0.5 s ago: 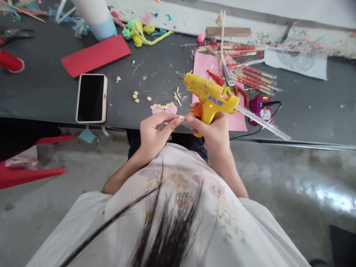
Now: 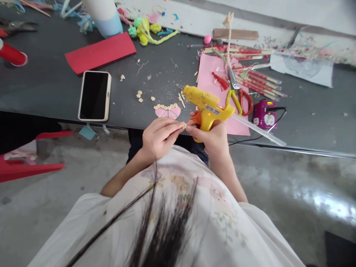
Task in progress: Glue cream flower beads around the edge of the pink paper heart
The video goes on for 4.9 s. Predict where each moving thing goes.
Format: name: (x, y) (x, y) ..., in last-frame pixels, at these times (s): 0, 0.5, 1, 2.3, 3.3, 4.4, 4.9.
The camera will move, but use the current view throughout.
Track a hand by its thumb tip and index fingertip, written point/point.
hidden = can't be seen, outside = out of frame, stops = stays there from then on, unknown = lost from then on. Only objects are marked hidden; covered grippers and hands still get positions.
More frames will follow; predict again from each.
yellow hot glue gun: (207, 106) (205, 108) (215, 98) (190, 101) (222, 91) (217, 98) (207, 99)
cream flower bead: (184, 125) (178, 119) (182, 107) (175, 105) (198, 110) (194, 113) (188, 112)
left hand: (181, 129)/(186, 127) (177, 123)/(180, 117) (181, 109)/(187, 102) (171, 109)/(171, 108) (194, 110)/(196, 110) (173, 126)/(175, 118) (173, 129)/(176, 119)
right hand: (184, 128)/(189, 116) (191, 118)/(191, 115) (198, 110)/(200, 107) (181, 111)/(187, 105) (198, 110)/(206, 102) (195, 113)/(201, 105) (187, 113)/(194, 106)

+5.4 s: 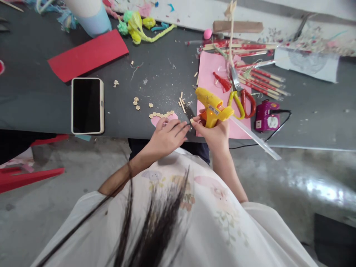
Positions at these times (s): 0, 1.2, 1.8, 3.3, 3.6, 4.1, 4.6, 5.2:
yellow hot glue gun: (213, 108) (183, 103) (184, 104) (184, 104) (183, 103) (181, 103) stops
cream flower bead: (192, 120) (175, 113) stops
left hand: (185, 137)/(189, 127) (170, 120)/(171, 116) (169, 119)/(171, 115) (169, 118)/(171, 115) (169, 119)/(171, 117) (169, 120)/(171, 117) (167, 117)/(170, 114) (167, 139)/(174, 133)
right hand: (192, 122)/(198, 113) (176, 114)/(182, 107) (176, 115)/(182, 107) (177, 115)/(183, 107) (177, 115)/(181, 106) (177, 114)/(180, 107) (176, 113)/(178, 106) (177, 118)/(179, 107)

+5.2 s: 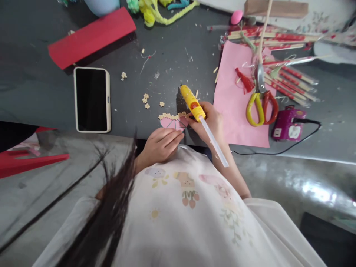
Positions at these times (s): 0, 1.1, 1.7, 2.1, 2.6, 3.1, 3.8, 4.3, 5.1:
left hand: (177, 142)/(185, 137) (184, 134)/(188, 126) (183, 133)/(187, 128) (183, 133)/(188, 129) (165, 124)/(161, 122) (163, 121)/(163, 122) (153, 117)/(154, 120) (157, 114)/(160, 114) (157, 116)/(159, 117)

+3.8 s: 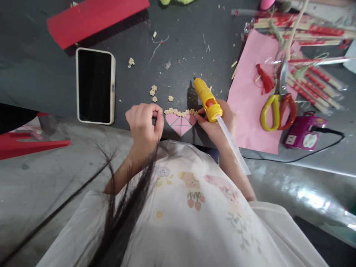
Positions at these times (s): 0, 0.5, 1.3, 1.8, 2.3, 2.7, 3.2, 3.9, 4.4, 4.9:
yellow hot glue gun: (208, 100) (208, 100) (207, 100) (207, 100) (207, 100) (207, 100) (206, 99) (205, 99) (220, 103) (216, 102)
left hand: (160, 112)/(161, 114) (164, 109)/(167, 108) (164, 110)/(166, 112) (148, 117)/(147, 122) (183, 127)/(187, 122) (189, 127)/(190, 124) (192, 128)/(190, 126) (193, 127)/(197, 116) (188, 125)/(197, 114) (193, 125)/(198, 117)
right hand: (196, 116)/(203, 107) (195, 115)/(203, 104) (195, 114)/(203, 105) (195, 116)/(203, 105) (196, 116)/(204, 104) (199, 113)/(204, 104) (196, 114)/(202, 104) (197, 114)/(203, 103) (207, 119)/(211, 109) (208, 116)/(208, 114)

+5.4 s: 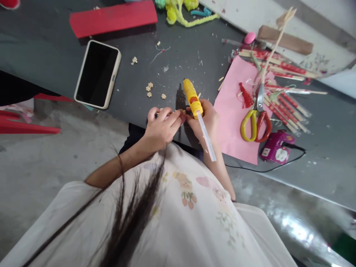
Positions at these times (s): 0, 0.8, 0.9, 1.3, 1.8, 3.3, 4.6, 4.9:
yellow hot glue gun: (193, 99) (190, 102) (192, 101) (193, 101) (192, 101) (192, 101) (198, 99) (223, 107)
pink paper heart with bead trim: hidden hidden hidden hidden hidden (172, 120) (179, 118) (179, 120)
left hand: (178, 123)/(181, 119) (177, 124)/(183, 121) (177, 124)/(183, 122) (177, 124)/(183, 123) (177, 125)/(184, 122) (171, 136)/(175, 134) (175, 123)/(180, 121) (174, 124)/(179, 123)
right hand: (187, 113)/(191, 104) (186, 114)/(190, 107) (186, 114)/(191, 107) (186, 114)/(191, 106) (186, 114)/(191, 107) (186, 115)/(190, 106) (191, 111)/(197, 104) (207, 115)/(209, 111)

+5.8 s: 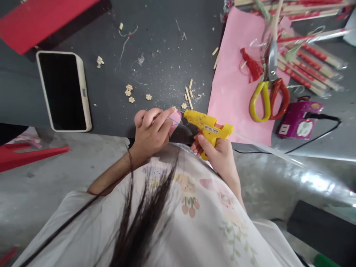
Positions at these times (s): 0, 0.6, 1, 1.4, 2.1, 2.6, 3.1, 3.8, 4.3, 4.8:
yellow hot glue gun: (208, 128) (208, 124) (208, 124) (208, 123) (222, 124) (234, 103) (227, 104) (223, 104) stops
cream flower bead: (184, 105) (184, 105) (184, 105) (184, 105) (184, 105) (184, 105) (184, 105) (183, 106) (178, 109) (178, 110)
right hand: (198, 136)/(194, 144) (196, 133)/(193, 146) (197, 133)/(194, 148) (196, 133)/(194, 148) (207, 133)/(203, 138) (230, 117)/(236, 104) (226, 117)/(229, 100) (186, 107)/(184, 106) (180, 111)/(180, 110) (181, 111)/(180, 111)

